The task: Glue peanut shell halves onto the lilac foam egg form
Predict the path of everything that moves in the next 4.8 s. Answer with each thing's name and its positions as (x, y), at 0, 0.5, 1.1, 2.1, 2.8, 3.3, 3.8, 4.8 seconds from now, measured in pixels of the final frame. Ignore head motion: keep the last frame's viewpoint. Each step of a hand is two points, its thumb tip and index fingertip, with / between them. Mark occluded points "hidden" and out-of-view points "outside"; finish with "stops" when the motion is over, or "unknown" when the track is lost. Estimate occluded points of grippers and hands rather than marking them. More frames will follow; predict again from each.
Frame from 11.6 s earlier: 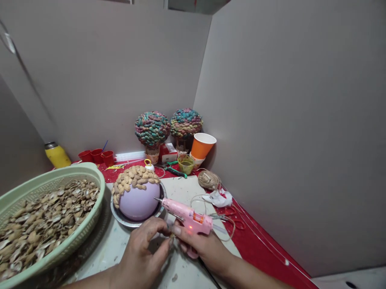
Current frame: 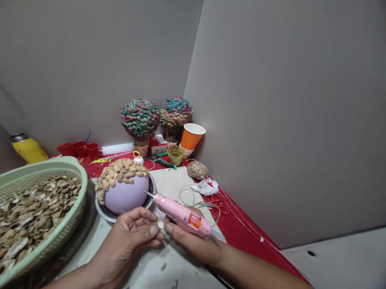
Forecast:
pink hot glue gun: (182, 214) (184, 214) (181, 222) (182, 230) (181, 232) (181, 231) (181, 230) (186, 227)
peanut shell half: (160, 226) (162, 224) (160, 237) (158, 248) (160, 250) (162, 251) (163, 250) (129, 230)
left hand: (161, 226)/(155, 222) (161, 225)/(154, 223) (161, 231)/(161, 235) (160, 246)/(161, 241) (161, 251)/(166, 238) (163, 253)/(166, 237) (164, 254)/(168, 237) (133, 235)/(124, 226)
right hand: (164, 224)/(173, 230) (166, 223)/(174, 229) (163, 236)/(165, 241) (156, 243)/(168, 245) (163, 241)/(173, 247) (162, 240)/(176, 247) (166, 238)/(180, 244) (168, 236)/(177, 239)

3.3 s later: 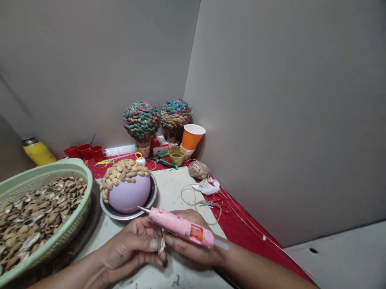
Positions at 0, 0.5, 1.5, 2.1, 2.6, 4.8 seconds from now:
peanut shell half: (162, 245) (164, 244) (132, 226) (128, 213) stops
left hand: (163, 246)/(166, 232) (164, 247)/(168, 232) (135, 230)/(127, 222) (127, 214)/(120, 209) (130, 215)/(123, 209) (129, 214)/(122, 206)
right hand: (163, 235)/(176, 242) (166, 234)/(180, 239) (168, 231)/(177, 234) (159, 242)/(164, 244) unknown

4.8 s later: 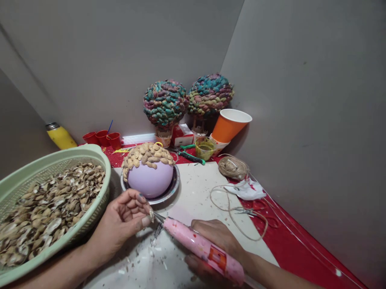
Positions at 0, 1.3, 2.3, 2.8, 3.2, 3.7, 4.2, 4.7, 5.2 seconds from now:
pink hot glue gun: hidden (202, 252) (203, 255) (202, 256) (208, 244) (198, 205) (197, 219) stops
peanut shell half: (151, 215) (150, 213) (152, 213) (150, 212) (151, 216) (113, 230) (127, 162) (133, 160) (135, 161)
left hand: (152, 217)/(143, 205) (150, 215)/(141, 204) (150, 216)/(142, 205) (150, 213)/(142, 202) (151, 218)/(143, 206) (113, 232)/(105, 219) (134, 166)/(123, 161) (141, 163)/(132, 160) (140, 163)/(139, 164)

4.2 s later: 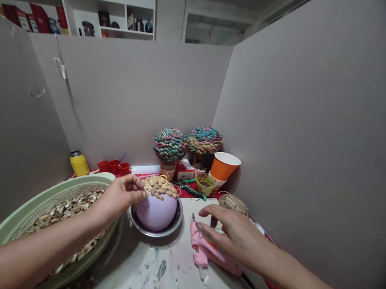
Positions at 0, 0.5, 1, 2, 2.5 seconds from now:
left hand: (152, 195)/(143, 189) (156, 193)/(149, 190) (155, 192)/(153, 194) (149, 198)/(148, 197) (148, 198)/(149, 198)
right hand: (200, 223)/(199, 219) (163, 190)/(158, 180) (160, 193)/(154, 183) stops

